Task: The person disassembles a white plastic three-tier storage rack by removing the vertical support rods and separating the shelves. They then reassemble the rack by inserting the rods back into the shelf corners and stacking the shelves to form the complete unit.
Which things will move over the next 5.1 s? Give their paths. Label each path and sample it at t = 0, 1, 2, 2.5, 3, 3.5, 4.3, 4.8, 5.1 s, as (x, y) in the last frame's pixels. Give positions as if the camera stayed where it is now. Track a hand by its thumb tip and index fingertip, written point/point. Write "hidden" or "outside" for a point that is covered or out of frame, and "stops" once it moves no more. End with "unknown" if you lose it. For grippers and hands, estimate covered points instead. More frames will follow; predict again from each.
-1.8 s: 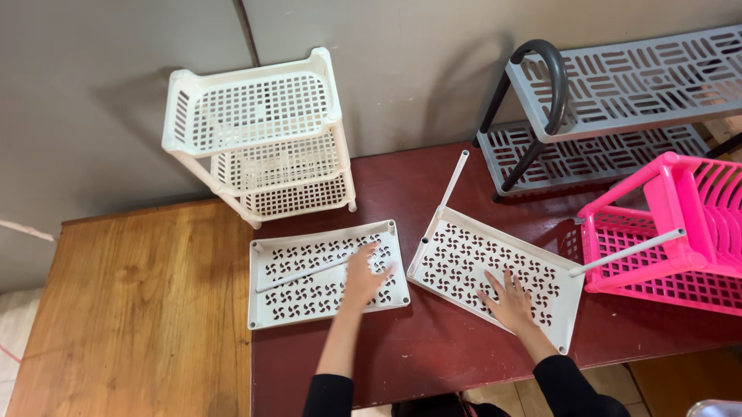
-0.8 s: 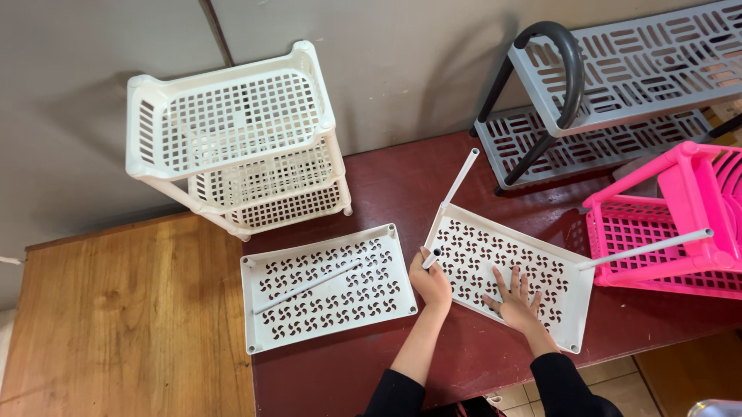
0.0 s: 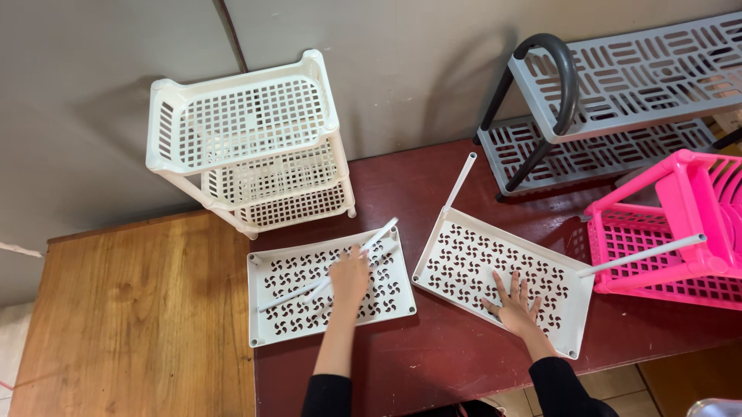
white support rod: (362, 249) hidden (340, 332) stops
white support rod: (460, 182) (460, 182) (455, 185) (461, 183) (464, 182) (463, 181) (471, 180) stops
left hand: (366, 253)/(357, 255) (467, 205)/(444, 182) (462, 170)/(464, 186) (472, 168)/(466, 188) (468, 164)/(471, 183) (477, 170)/(463, 189) (478, 158)/(480, 180) (490, 165)/(482, 188) (472, 160)/(480, 185)

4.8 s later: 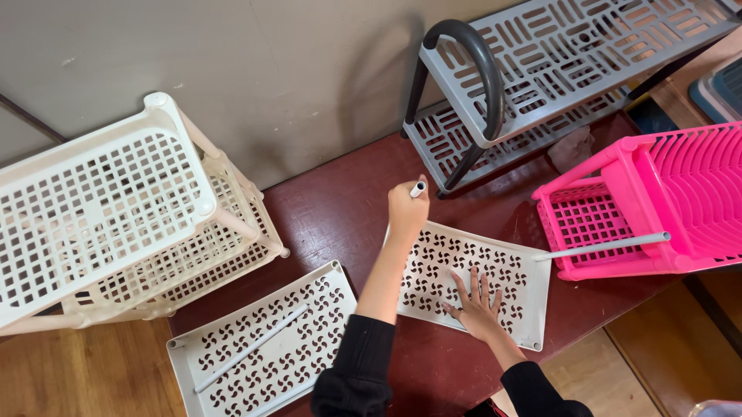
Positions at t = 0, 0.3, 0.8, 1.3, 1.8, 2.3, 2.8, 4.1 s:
white pinwheel-pattern shelf tray: (467, 284) (467, 284) (467, 284) (467, 284) (467, 284) (467, 284) (467, 284) (478, 295)
white support rod: (252, 349) (252, 349) (252, 349) (252, 349) (252, 349) (252, 349) (257, 355) (269, 392)
white support rod: (414, 196) (410, 204) (388, 204) (401, 233) (401, 233) (385, 214) (272, 348) (280, 393)
left hand: (424, 175)/(420, 202) (402, 177)/(417, 202) (387, 180)/(393, 206) (420, 221)/(417, 242) (389, 217)/(406, 235) (394, 200)/(392, 212) (295, 339)/(276, 316) (435, 336)/(423, 322)
right hand: (442, 304)/(454, 273) (443, 305)/(454, 274) (440, 311)/(447, 277) (428, 318)/(416, 262) (429, 323)/(422, 263) (431, 326)/(420, 265) (430, 322)/(418, 262) (453, 309)/(450, 280)

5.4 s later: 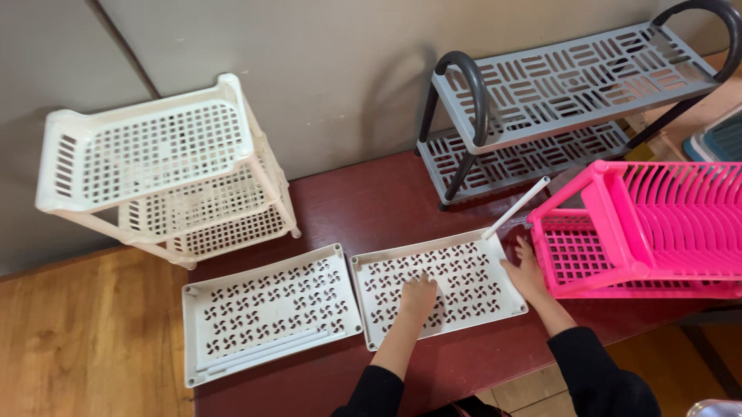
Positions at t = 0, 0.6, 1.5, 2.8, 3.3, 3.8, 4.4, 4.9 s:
white support rod: (516, 208) (526, 193) (519, 192) (490, 221) (451, 245) (371, 300) (288, 329) (270, 337)
left hand: (428, 292)/(428, 284) (476, 283)/(447, 240) (479, 289)/(449, 244) (480, 292)/(447, 244) (413, 285)/(409, 274) (336, 320)/(344, 307) (278, 331)/(284, 316) (283, 334)/(282, 327)
right hand: (499, 259)/(521, 233) (515, 198)/(506, 213) (511, 196)/(521, 220) (496, 211)/(491, 217) (455, 238)/(450, 245) (370, 301)/(364, 294) (424, 286)/(413, 288) (434, 288)/(423, 292)

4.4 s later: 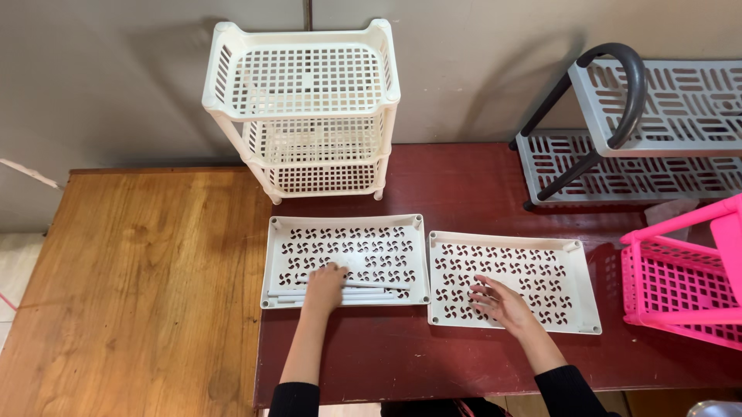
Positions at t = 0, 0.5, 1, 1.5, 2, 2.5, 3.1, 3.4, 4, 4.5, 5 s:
white pinwheel-pattern shelf tray: (345, 261) (345, 261) (345, 261) (355, 260) (493, 270) (516, 284) (516, 281) (510, 273) (501, 256) (503, 256) (507, 253)
white pinwheel-pattern shelf tray: (511, 281) (511, 281) (511, 281) (511, 281) (511, 281) (509, 293) (507, 288) (500, 279) (492, 263) (496, 263) (502, 257)
white support rod: (352, 284) (333, 287) (465, 230) stops
left hand: (336, 284)/(345, 272) (342, 288)/(341, 281) (374, 307)/(377, 284) (394, 310)/(396, 305) (515, 333)/(515, 332) (546, 341)/(548, 336) (429, 290)/(420, 286) (422, 280)/(412, 281) (414, 253)/(402, 250) (416, 250)/(405, 248) (423, 247)/(410, 245)
right hand: (491, 280)/(477, 279) (498, 284)/(483, 285) (474, 299)/(473, 303) (515, 299)/(515, 319) (627, 287)/(591, 281) (585, 283)/(592, 270) (573, 275)/(566, 277) (569, 265)/(562, 267) (565, 251)/(562, 255) (569, 245)/(568, 259) (573, 254)/(583, 243)

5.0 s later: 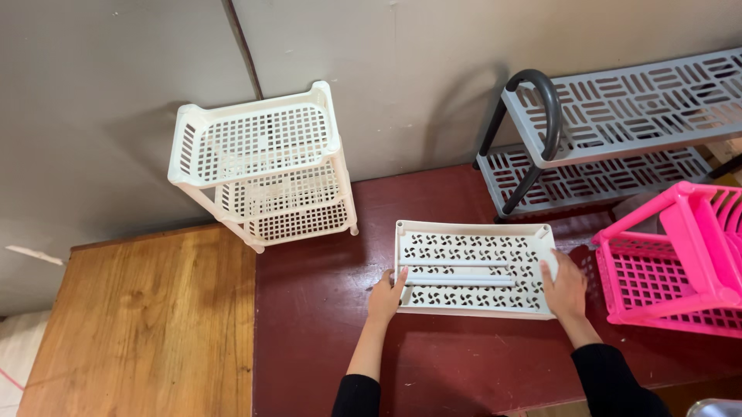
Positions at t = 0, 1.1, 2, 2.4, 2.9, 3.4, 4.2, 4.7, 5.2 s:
white pinwheel-pattern shelf tray: (477, 269) (475, 268) (451, 243) (446, 243) (446, 241) (409, 242) (404, 217) stops
white pinwheel-pattern shelf tray: (477, 273) (460, 267) (441, 250) (438, 249) (440, 249) (406, 247) (402, 220) stops
cream three-tier basket rack: (269, 174) (269, 174) (241, 283) (211, 324) (188, 281) (189, 263) (202, 234) (206, 237) (208, 241)
left hand: (402, 273)/(392, 272) (321, 255)/(320, 229) (305, 299)/(311, 292) (312, 336)/(316, 329) (296, 268)/(298, 277) (276, 249)/(282, 251) (294, 243)/(299, 249) (298, 250)/(300, 261) (306, 248)/(304, 260)
right hand: (542, 262)/(551, 251) (475, 312)/(478, 299) (449, 284)/(445, 272) (447, 285)/(440, 271) (440, 282)/(435, 268) (422, 284)/(411, 274) (417, 256)/(413, 242) stops

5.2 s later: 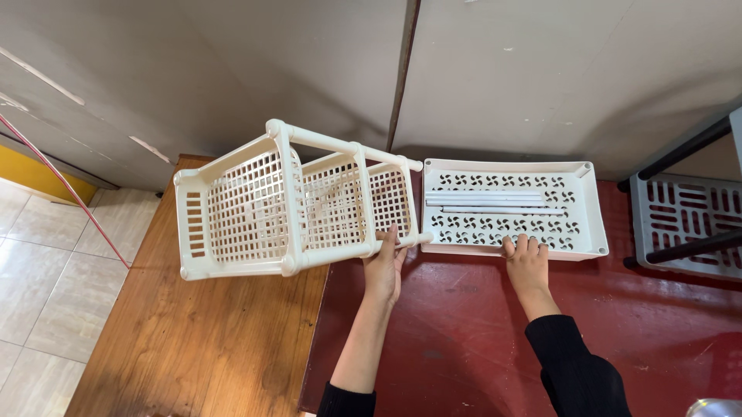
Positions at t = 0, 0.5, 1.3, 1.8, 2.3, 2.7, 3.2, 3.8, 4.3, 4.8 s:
white pinwheel-pattern shelf tray: (511, 208) (520, 200) (547, 192) stops
white pinwheel-pattern shelf tray: (510, 215) (518, 208) (542, 203) stops
cream three-tier basket rack: (296, 208) (282, 239) (304, 204) (345, 189) (349, 186) (347, 199) (347, 206) (354, 215) (342, 243) (382, 268)
left hand: (393, 229)/(388, 241) (367, 247)/(375, 255) (411, 238)/(413, 233) (432, 235)/(430, 235) (438, 240)/(437, 223) (442, 243)/(435, 221) (439, 255)/(439, 245) (444, 275)/(444, 253) (443, 294)/(437, 271) (482, 326)/(483, 299)
right hand: (506, 251)/(510, 238) (515, 244)/(517, 232) (522, 253)/(540, 218) (473, 263)/(460, 228) (457, 245)/(424, 224) (412, 224)/(426, 202) (414, 211)/(408, 228) (434, 232)/(423, 234) (430, 292)/(419, 281) (501, 315)/(477, 301)

